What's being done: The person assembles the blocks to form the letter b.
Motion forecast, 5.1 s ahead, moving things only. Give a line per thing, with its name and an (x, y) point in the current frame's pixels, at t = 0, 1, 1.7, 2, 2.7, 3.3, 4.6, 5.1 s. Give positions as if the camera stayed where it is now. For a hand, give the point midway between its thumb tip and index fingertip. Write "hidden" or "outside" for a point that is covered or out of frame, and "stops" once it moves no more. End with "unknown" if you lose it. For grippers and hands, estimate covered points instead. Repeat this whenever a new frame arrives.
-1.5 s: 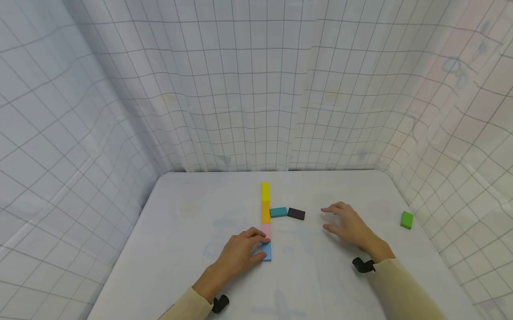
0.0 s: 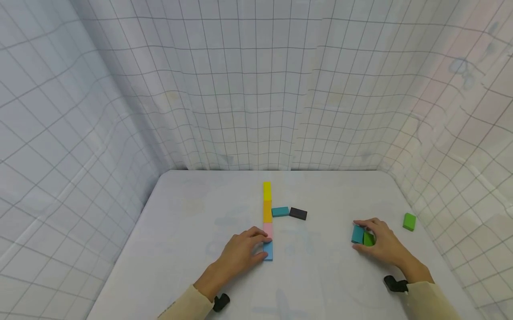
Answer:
teal rectangular block: (358, 234) (357, 233) (347, 231) (343, 230) (327, 229) (315, 229) (311, 229) (311, 228)
right hand: (344, 234) (343, 234) (335, 231) (330, 230) (315, 230) (304, 229) stops

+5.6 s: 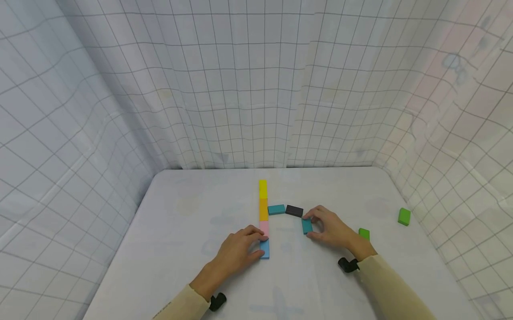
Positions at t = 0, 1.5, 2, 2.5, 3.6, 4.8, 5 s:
right hand: (298, 227) (303, 228) (308, 229) (317, 228) (346, 233) (346, 237) (342, 236)

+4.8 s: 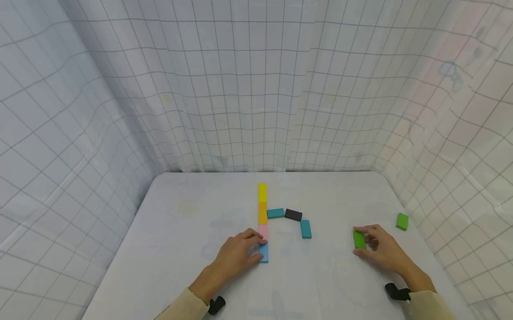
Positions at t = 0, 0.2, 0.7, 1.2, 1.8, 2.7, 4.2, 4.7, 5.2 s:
green rectangular block: (359, 240) (356, 239) (352, 236) (352, 234) (348, 234) (341, 234) (324, 231) (318, 230) (312, 231)
right hand: (344, 241) (341, 240) (340, 236) (340, 235) (338, 234) (329, 234) (313, 230) (308, 231) (303, 232)

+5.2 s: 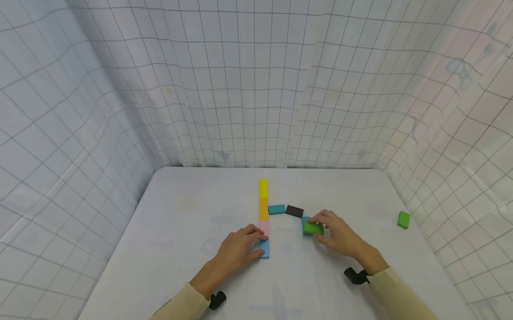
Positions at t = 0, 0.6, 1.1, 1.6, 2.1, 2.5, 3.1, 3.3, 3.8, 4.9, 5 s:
green rectangular block: (313, 228) (307, 231) (302, 234) (297, 236) (291, 240) (286, 244) (282, 247) stops
right hand: (303, 229) (297, 232) (292, 235) (286, 238) (279, 242) (275, 246) (271, 248) stops

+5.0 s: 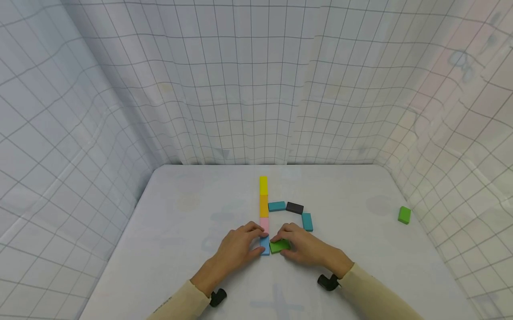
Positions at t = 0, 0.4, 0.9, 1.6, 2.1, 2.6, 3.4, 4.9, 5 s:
green rectangular block: (404, 215) (404, 215) (404, 215) (404, 215) (404, 215) (404, 215) (405, 214) (377, 218) (377, 218)
right hand: (268, 247) (271, 247) (276, 243) (305, 227) (334, 217) (361, 212) (381, 212) (364, 214) (364, 214)

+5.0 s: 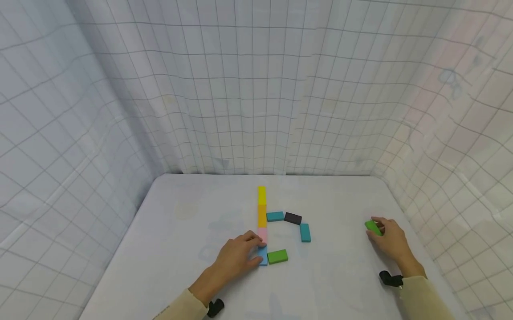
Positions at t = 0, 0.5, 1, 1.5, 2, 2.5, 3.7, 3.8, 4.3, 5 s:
green rectangular block: (374, 228) (366, 227) (359, 226) (352, 226) (344, 226) (337, 229) (316, 233) (315, 233) (310, 236) (304, 241)
right hand: (361, 224) (355, 226) (349, 227) (342, 227) (335, 228) (326, 229) (306, 234) (305, 234) (299, 238) (294, 243)

